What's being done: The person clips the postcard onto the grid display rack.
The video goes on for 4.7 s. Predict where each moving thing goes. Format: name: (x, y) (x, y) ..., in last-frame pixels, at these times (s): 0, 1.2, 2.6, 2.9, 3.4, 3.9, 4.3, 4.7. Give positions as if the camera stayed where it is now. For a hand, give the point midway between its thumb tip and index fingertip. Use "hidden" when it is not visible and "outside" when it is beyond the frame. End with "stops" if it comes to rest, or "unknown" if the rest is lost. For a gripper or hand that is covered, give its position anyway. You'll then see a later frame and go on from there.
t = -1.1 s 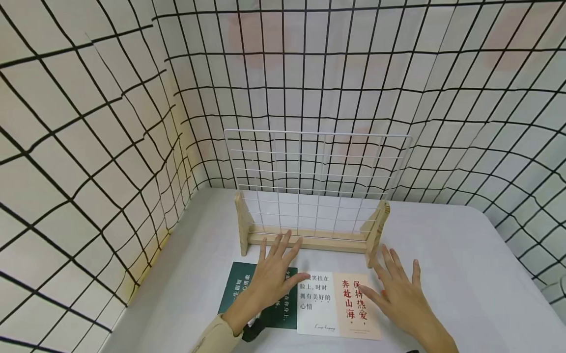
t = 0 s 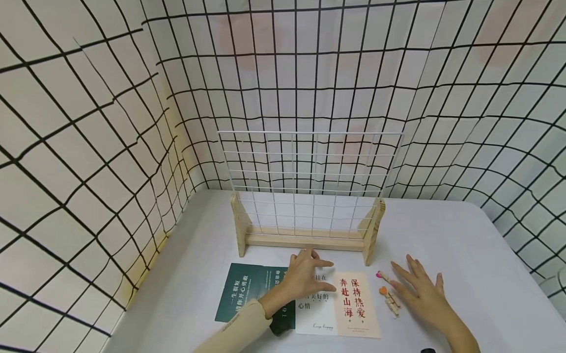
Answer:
pink postcard with red characters: (356, 303) (356, 303) (350, 293) (340, 285) (330, 279) (314, 269) (296, 251) (278, 219)
wooden clip with magenta heart: (383, 277) (383, 277) (389, 264) (386, 262) (382, 261) (379, 261) (376, 264) (372, 265)
left hand: (338, 276) (340, 281) (331, 264) (323, 255) (312, 250) (297, 240) (282, 222) (264, 194)
right hand: (393, 273) (384, 275) (393, 262) (390, 262) (386, 258) (381, 261) (377, 261) (374, 263)

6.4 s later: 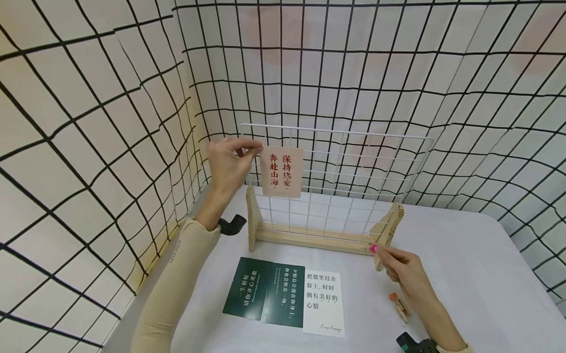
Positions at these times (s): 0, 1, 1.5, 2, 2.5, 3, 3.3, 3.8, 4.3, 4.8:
wooden clip with magenta heart: (372, 249) (327, 170) (309, 154) (305, 147) (303, 147) (300, 146) (298, 146) stops
left hand: (264, 145) (265, 144) (265, 143) (264, 143) (264, 143) (264, 143) (264, 142) (264, 141) (258, 147) (291, 209)
right hand: (379, 247) (335, 170) (317, 153) (313, 146) (310, 147) (305, 144) (303, 143) (300, 144) (311, 148) (343, 196)

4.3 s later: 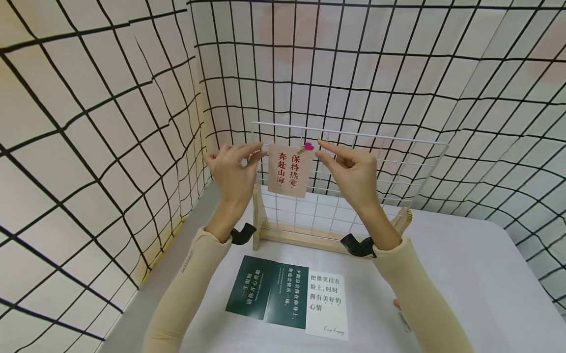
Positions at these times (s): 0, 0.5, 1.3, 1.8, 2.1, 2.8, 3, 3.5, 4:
wooden clip with orange heart: (397, 304) (397, 304) (397, 304) (397, 304) (406, 305) (410, 304) (412, 301) stops
left hand: (268, 146) (299, 209) (317, 274) (320, 277) stops
right hand: (322, 149) (352, 198) (401, 278) (410, 294) (405, 298) (408, 297) (410, 295) (408, 292) (414, 288)

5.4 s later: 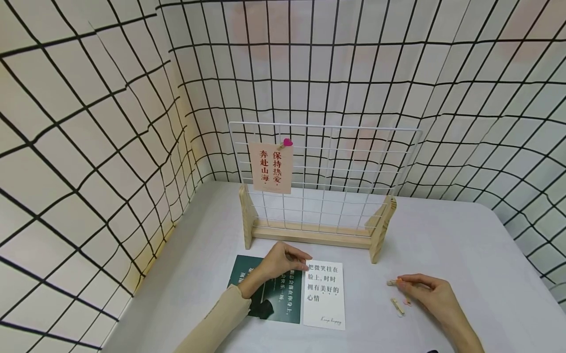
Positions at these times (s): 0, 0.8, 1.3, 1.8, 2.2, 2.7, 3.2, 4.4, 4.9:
white postcard with dark characters: (324, 293) (328, 272) (326, 235) (322, 199) (327, 179) (341, 175) (358, 174) (362, 174) (363, 174)
wooden clip with orange heart: (394, 282) (389, 263) (376, 237) (368, 222) (361, 215) (370, 202) (397, 174) (393, 150) (391, 149)
left hand: (313, 263) (314, 239) (311, 206) (307, 172) (309, 156) (327, 150) (346, 146) (353, 146) (351, 146)
right hand: (401, 279) (398, 263) (387, 243) (379, 226) (372, 219) (382, 206) (410, 178) (408, 149) (403, 148)

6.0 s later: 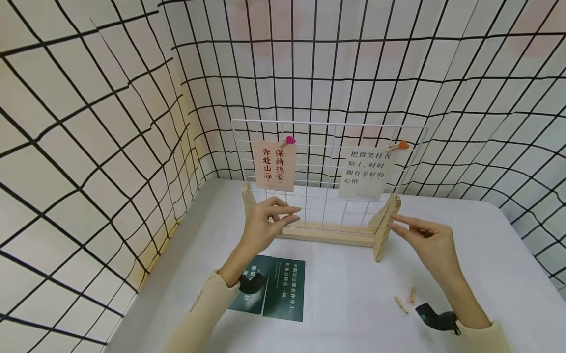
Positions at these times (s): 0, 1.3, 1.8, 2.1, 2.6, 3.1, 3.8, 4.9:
dark green postcard: (285, 288) (285, 288) (285, 288) (285, 288) (286, 288) (285, 292) (292, 277) (290, 235)
wooden clip with pale pink heart: (412, 296) (412, 296) (412, 293) (408, 285) (411, 276) (411, 275) (408, 275) (407, 270)
left hand: (302, 214) (279, 262) (279, 262) (279, 259) (280, 257) (277, 262) (275, 251) (264, 233)
right hand: (395, 222) (420, 293) (418, 297) (417, 289) (424, 277) (417, 278) (415, 277) (415, 272)

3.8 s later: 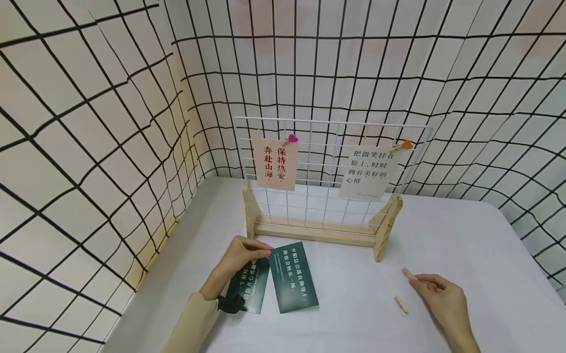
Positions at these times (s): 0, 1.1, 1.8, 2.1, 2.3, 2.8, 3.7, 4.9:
dark green postcard: (293, 277) (291, 235) (286, 223) (285, 218) (288, 214) (289, 210) stops
wooden clip with pale pink heart: (409, 276) (409, 271) (398, 274) (378, 264) (361, 253) (333, 221) (315, 197) (312, 196)
left hand: (275, 250) (264, 232) (260, 228) (262, 225) (265, 222) (267, 219) stops
right hand: (416, 277) (415, 272) (404, 277) (386, 265) (369, 254) (343, 223) (323, 198) (318, 194)

